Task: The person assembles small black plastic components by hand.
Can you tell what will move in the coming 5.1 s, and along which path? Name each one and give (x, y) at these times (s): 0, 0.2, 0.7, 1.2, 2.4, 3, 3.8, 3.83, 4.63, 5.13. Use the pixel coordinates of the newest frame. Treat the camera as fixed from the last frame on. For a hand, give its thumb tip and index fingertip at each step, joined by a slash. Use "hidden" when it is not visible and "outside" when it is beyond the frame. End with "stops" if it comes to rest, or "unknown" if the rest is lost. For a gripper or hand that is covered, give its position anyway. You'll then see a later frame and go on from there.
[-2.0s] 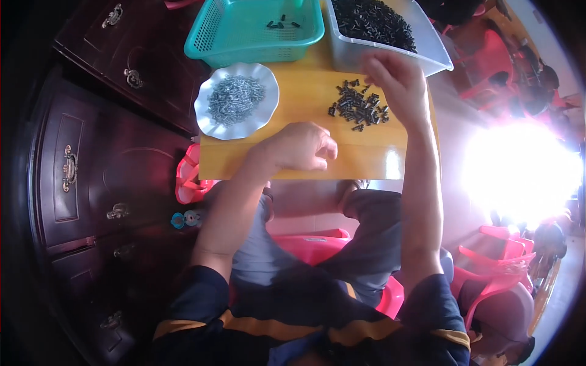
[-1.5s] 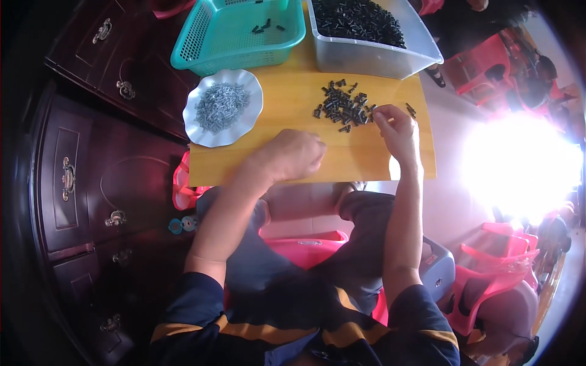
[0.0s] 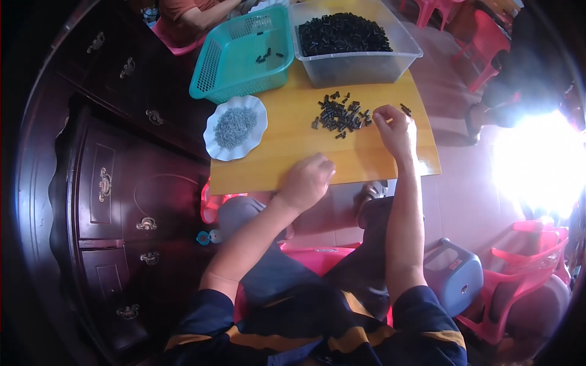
small black plastic component: hidden hidden hidden hidden (339, 134) (341, 131) (335, 133) (336, 134) (382, 102) (367, 107)
left hand: (331, 173)/(329, 172) (331, 172)/(327, 172) (314, 129)/(316, 132) (321, 125)/(323, 122) (326, 128)/(327, 116) (324, 127)/(325, 115) (325, 129)/(324, 113) (325, 130)/(324, 114) (342, 141)/(344, 131) (317, 122)/(320, 118)
right hand: (377, 115)/(378, 114) (377, 117)/(378, 115) (374, 127)/(372, 122) (374, 128)/(379, 126) (339, 133)/(338, 129) (340, 130)/(338, 126) (337, 123)/(338, 128) (337, 124)/(338, 128) (389, 100)/(384, 98) (373, 106)/(369, 105)

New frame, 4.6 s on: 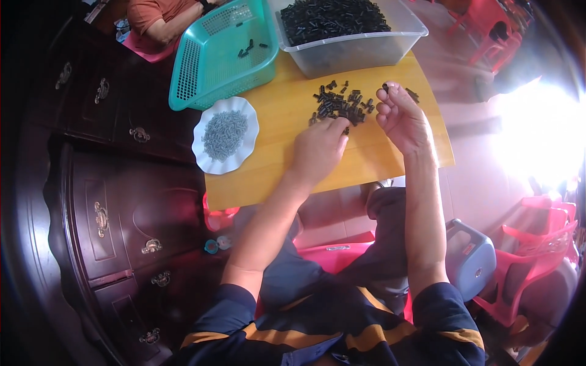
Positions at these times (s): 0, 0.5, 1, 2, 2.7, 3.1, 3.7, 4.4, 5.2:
small black plastic component: (385, 88) (368, 95) (333, 123) (328, 124) (331, 127) (304, 90) (256, 32) (201, 83) (201, 83)
left hand: (345, 137)/(346, 126) (315, 119)/(318, 113) (316, 127)/(315, 119) (322, 134)/(321, 117) (330, 135)/(328, 117) (336, 137)/(331, 115) (337, 136)/(334, 134) (311, 125)/(310, 123) (290, 122)/(289, 119)
right hand: (395, 88)/(389, 85) (377, 97)/(373, 96) (336, 121)/(337, 121) (329, 130)/(327, 131) (339, 119)/(327, 126) (336, 125)/(328, 131) (254, 37)/(250, 23) (344, 109)/(341, 104) (361, 94)/(359, 85)

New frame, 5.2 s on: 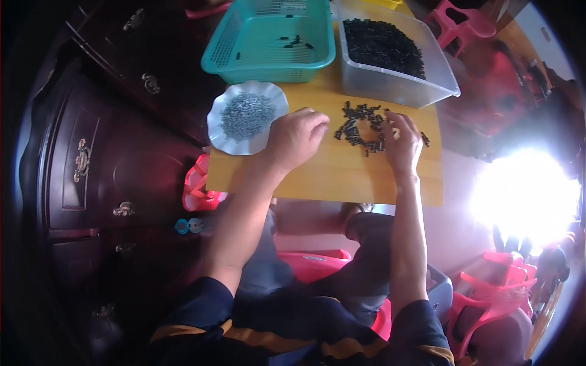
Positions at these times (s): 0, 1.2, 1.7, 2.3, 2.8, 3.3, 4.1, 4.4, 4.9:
pinch of small metal springs: hidden (247, 117) (244, 116) (352, 118) (374, 123) (370, 130) stops
left hand: (322, 128)/(322, 124) (247, 126)/(250, 111) (246, 121)/(248, 113) (345, 120)/(348, 115) (370, 119)/(373, 116) (276, 110)/(278, 104) (342, 150)/(345, 146) (344, 159)/(346, 156) (346, 160)/(347, 156)
right hand: (387, 125)/(388, 116) (380, 131)/(378, 130) (395, 128)/(394, 125) (401, 130)/(401, 128) (403, 129)/(403, 128) (415, 122)/(415, 118) (440, 114)/(436, 110) (441, 112)/(435, 111) (443, 120)/(442, 122)

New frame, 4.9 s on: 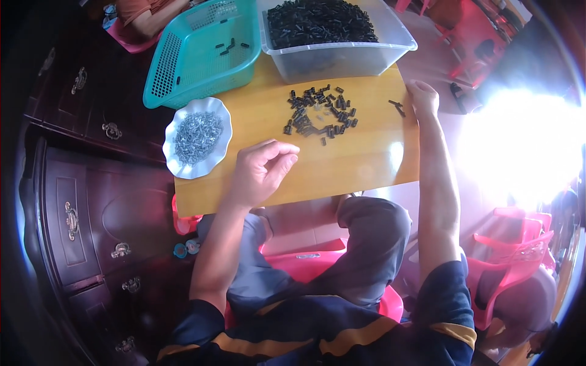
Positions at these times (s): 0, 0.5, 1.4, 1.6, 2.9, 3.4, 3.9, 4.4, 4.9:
small black plastic component: hidden hidden hidden hidden (343, 113) (309, 130) (308, 128) (313, 125) (363, 94)
left hand: (295, 156)/(297, 152) (320, 129)/(323, 117) (318, 119)/(314, 115) (297, 107)/(293, 105) (290, 116)/(289, 109) (301, 121)/(301, 110) (300, 123)/(300, 112) (304, 127)/(308, 112) (319, 146)/(324, 140)
right hand: (411, 80)/(411, 83) (391, 88)/(381, 80) (354, 114)/(348, 104) (372, 117)/(368, 110) (349, 110)/(342, 106) (315, 131)/(311, 125) (312, 135)/(311, 124) (317, 129)/(319, 124) (361, 100)/(363, 97)

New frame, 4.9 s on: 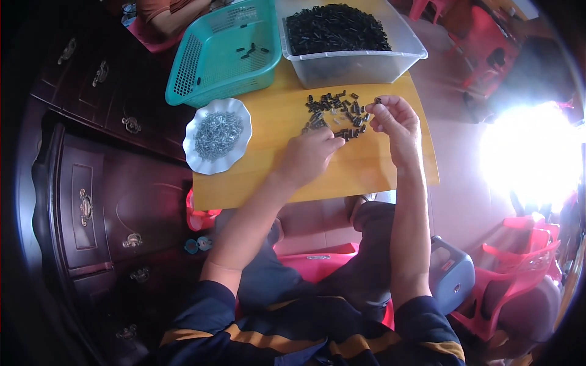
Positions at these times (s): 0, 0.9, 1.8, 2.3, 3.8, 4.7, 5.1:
small black plastic component: (377, 100) (327, 126) (316, 134) (318, 128) (319, 135) hidden hidden
left hand: (335, 149)/(340, 143) (307, 121)/(311, 117) (308, 131)/(312, 129) (315, 136)/(319, 112) (322, 146)/(324, 124) (282, 107)/(284, 101) (331, 121)/(331, 121)
right hand: (376, 105)/(378, 103) (329, 130)/(330, 127) (319, 140)/(319, 135) (321, 134)/(319, 133) (324, 132)/(314, 134) (375, 121)/(375, 120) (371, 129)/(374, 129)

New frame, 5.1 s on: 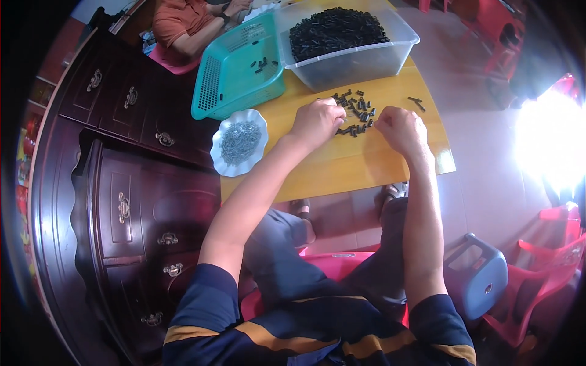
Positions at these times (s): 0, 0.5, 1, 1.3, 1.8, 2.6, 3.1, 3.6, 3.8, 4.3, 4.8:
left hand: (340, 120)/(340, 120) (343, 108)/(340, 107) (337, 128)/(335, 125) (332, 127)/(330, 125) (320, 157)/(319, 159) (345, 194)/(341, 192) (326, 184)/(324, 182) (321, 180)/(322, 181) (318, 177)/(319, 178) (317, 153)/(316, 151) (306, 150)/(306, 147)
right hand: (380, 123)/(384, 123) (370, 114)/(375, 117) (344, 124)/(345, 132) (341, 125)/(341, 130) (359, 114)/(360, 112) (383, 100)/(382, 94) (383, 113)/(384, 110) (374, 119)/(378, 114) stops

